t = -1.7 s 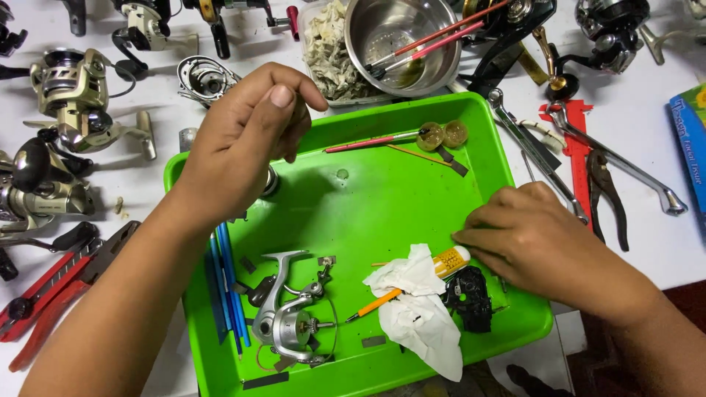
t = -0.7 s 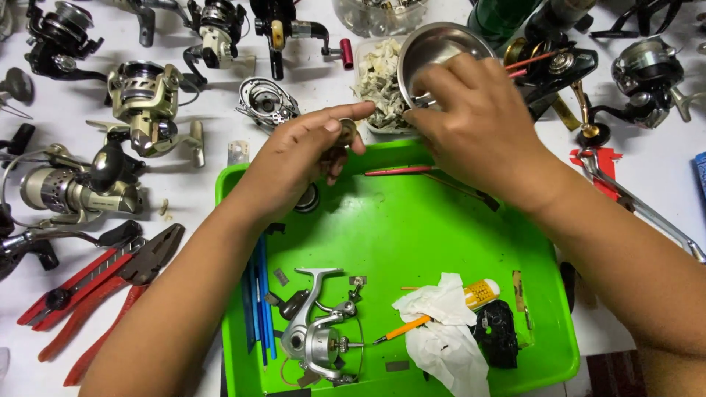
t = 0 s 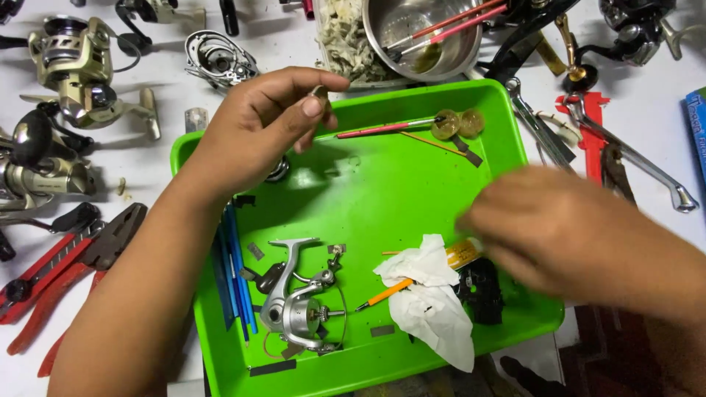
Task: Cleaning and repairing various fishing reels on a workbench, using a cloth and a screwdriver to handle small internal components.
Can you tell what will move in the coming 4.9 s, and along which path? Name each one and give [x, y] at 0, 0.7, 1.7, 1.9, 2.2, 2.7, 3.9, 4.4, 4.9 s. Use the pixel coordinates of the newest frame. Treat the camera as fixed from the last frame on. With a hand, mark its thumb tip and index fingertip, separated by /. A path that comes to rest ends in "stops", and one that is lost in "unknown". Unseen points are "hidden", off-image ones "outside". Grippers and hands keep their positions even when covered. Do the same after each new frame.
yellow and orange screwdriver: [419, 278] [438, 276] [431, 143] [430, 143] stops
small round metal gear: [319, 97] [334, 119] [326, 109] [330, 111] [331, 114] [330, 115] [333, 118] [338, 124] [339, 129]
left hand: [319, 104]/[345, 86] [334, 148]/[353, 98] [324, 125]/[341, 94] [328, 133]/[344, 91] [330, 138]/[347, 96] [332, 141]/[346, 91] [337, 141]/[346, 96] [339, 144]/[348, 101] [339, 150]/[348, 115]
right hand: [482, 239]/[462, 231] [493, 268]/[442, 236] [444, 165]/[443, 130] [441, 163]/[440, 129] [438, 164]/[437, 131] [436, 168]/[434, 132] [432, 164]/[433, 124] [432, 162]/[436, 129] [430, 166]/[433, 134]

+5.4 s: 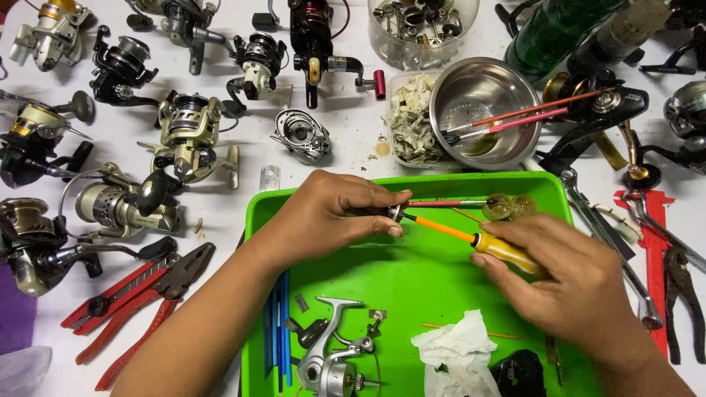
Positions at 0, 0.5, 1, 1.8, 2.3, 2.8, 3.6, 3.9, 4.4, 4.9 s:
yellow and orange screwdriver: [481, 241] [481, 239] [481, 239] [480, 242] [481, 245] [482, 243] [485, 242] [481, 246] [477, 263] [463, 272]
small round metal gear: [396, 213] [397, 211] [397, 208] [394, 210] [394, 211] [394, 213] [396, 211] [392, 219] [386, 251] [377, 260]
left hand: [395, 233]/[406, 203] [397, 231]/[403, 213] [396, 228]/[405, 200] [394, 231]/[407, 193] [395, 232]/[407, 194] [395, 238]/[408, 198] [397, 234]/[411, 195] [393, 242]/[406, 207] [388, 273]/[397, 245] [379, 281]/[384, 257]
right hand: [482, 258]/[486, 229] [485, 251]/[491, 229] [496, 251]/[487, 226] [493, 252]/[491, 231] [493, 255]/[493, 230] [490, 257]/[498, 237] [506, 248]/[499, 235] [502, 253]/[494, 237] [485, 282]/[487, 257] [471, 292]/[473, 266]

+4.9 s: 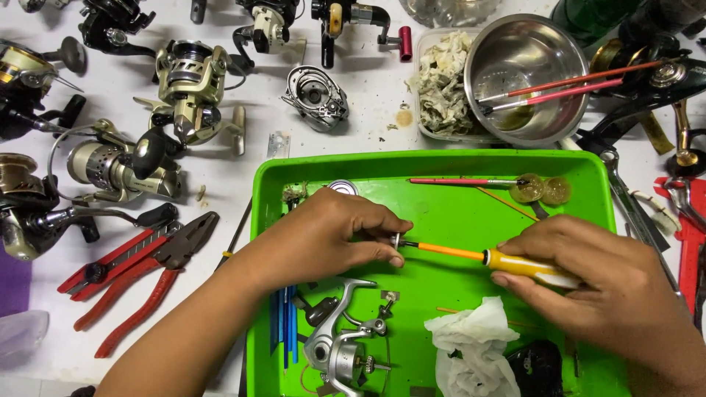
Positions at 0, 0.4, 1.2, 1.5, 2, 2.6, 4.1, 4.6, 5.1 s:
yellow and orange screwdriver: [491, 258] [489, 256] [486, 249] [485, 246] [481, 253] [485, 253] [508, 231] [500, 236] [498, 239]
small round metal gear: [396, 240] [394, 240] [392, 235] [391, 230] [391, 232] [391, 232] [389, 209] [393, 215] [394, 217]
left hand: [398, 264]/[404, 237] [397, 264]/[404, 234] [394, 259]/[404, 228] [393, 254]/[406, 218] [392, 255]/[405, 219] [391, 247]/[402, 219] [385, 232]/[401, 195] [389, 240]/[408, 197] [390, 238]/[408, 200]
right hand: [499, 280]/[503, 252] [501, 277]/[502, 256] [496, 274]/[495, 242] [500, 268]/[497, 240] [504, 274]/[487, 235] [504, 280]/[495, 228] [532, 250]/[537, 226] [525, 254]/[529, 231] [522, 258]/[523, 231]

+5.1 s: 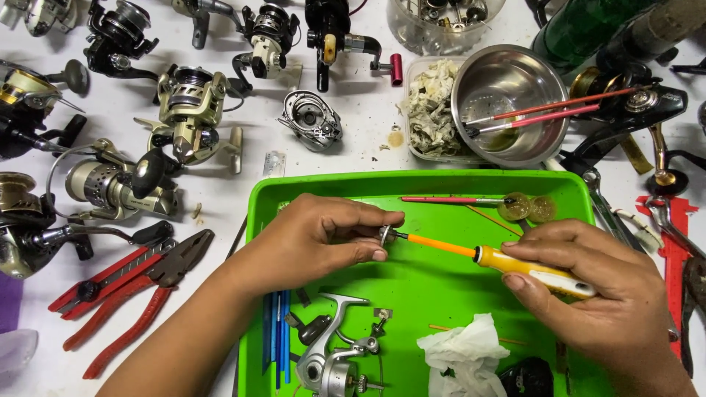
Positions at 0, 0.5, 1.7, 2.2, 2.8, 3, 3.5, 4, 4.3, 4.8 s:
small round metal gear: [385, 235] [384, 239] [390, 244] stops
left hand: [381, 255]/[398, 218] [381, 257]/[397, 223] [386, 259]/[406, 226] [387, 264]/[404, 228] [389, 270]/[405, 233] [389, 267]/[405, 230] [388, 270]/[410, 232] [391, 271]/[413, 231] [389, 271]/[413, 233] [388, 265]/[410, 228]
right hand: [508, 275]/[508, 249] [512, 275]/[506, 244] [505, 277]/[494, 248] [499, 279]/[499, 250] [497, 278]/[501, 254] [497, 282]/[494, 250] [499, 278]/[492, 264] [495, 282]/[491, 258] [491, 281]/[493, 256] [487, 281]/[483, 261]

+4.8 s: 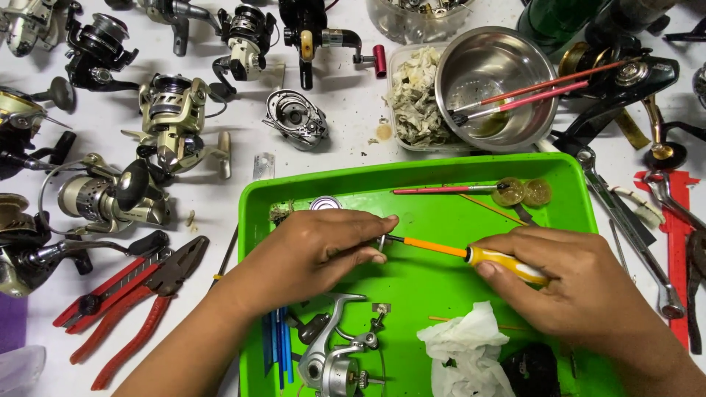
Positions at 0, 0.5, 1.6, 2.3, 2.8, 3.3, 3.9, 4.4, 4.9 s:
right hand: [480, 270]/[475, 250] [475, 269]/[475, 245] [479, 270]/[479, 248] [471, 277]/[470, 243] [476, 275]/[466, 244] [483, 272]/[465, 231] [475, 266]/[471, 247] [476, 275]/[463, 228] [476, 271]/[462, 229]

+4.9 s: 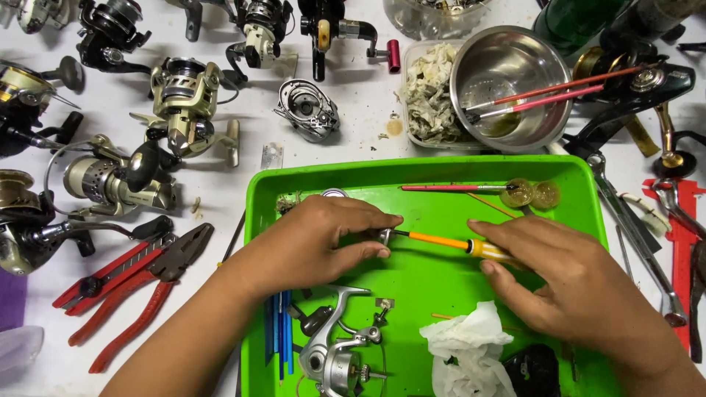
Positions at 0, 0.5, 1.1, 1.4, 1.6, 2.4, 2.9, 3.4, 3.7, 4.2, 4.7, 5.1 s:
yellow and orange screwdriver: [474, 247] [482, 248] [486, 248] [483, 254] [476, 259] [491, 283] stops
crumpled white tissue: [468, 351] [468, 351] [468, 351] [468, 351] [468, 351] [468, 351] [468, 351] [480, 204] [432, 131] [541, 186] [495, 149] [486, 174]
small round metal gear: [385, 236] [386, 234] [384, 225] [384, 229] [368, 236] [365, 254] [365, 254] [365, 254] [365, 254] [365, 254] [365, 254] hidden
left hand: [387, 256]/[403, 221] [385, 252]/[402, 222] [381, 241]/[394, 213] [380, 247]/[392, 219] [366, 249]/[379, 231] [330, 223]/[345, 164] [365, 282]/[382, 216] [495, 342]/[503, 191] [475, 175]/[460, 57] [448, 165]/[467, 115] [497, 182]/[550, 143] [500, 225]/[535, 194]
right hand: [484, 267]/[472, 225] [501, 255]/[480, 239] [496, 259]/[483, 237] [493, 270]/[480, 240] [488, 275]/[477, 246] [521, 272]/[535, 284] [494, 384]/[476, 316] [614, 224]/[583, 188] [488, 192]/[471, 113] [668, 94]/[600, 165] outside/[510, 76] outside/[486, 112]

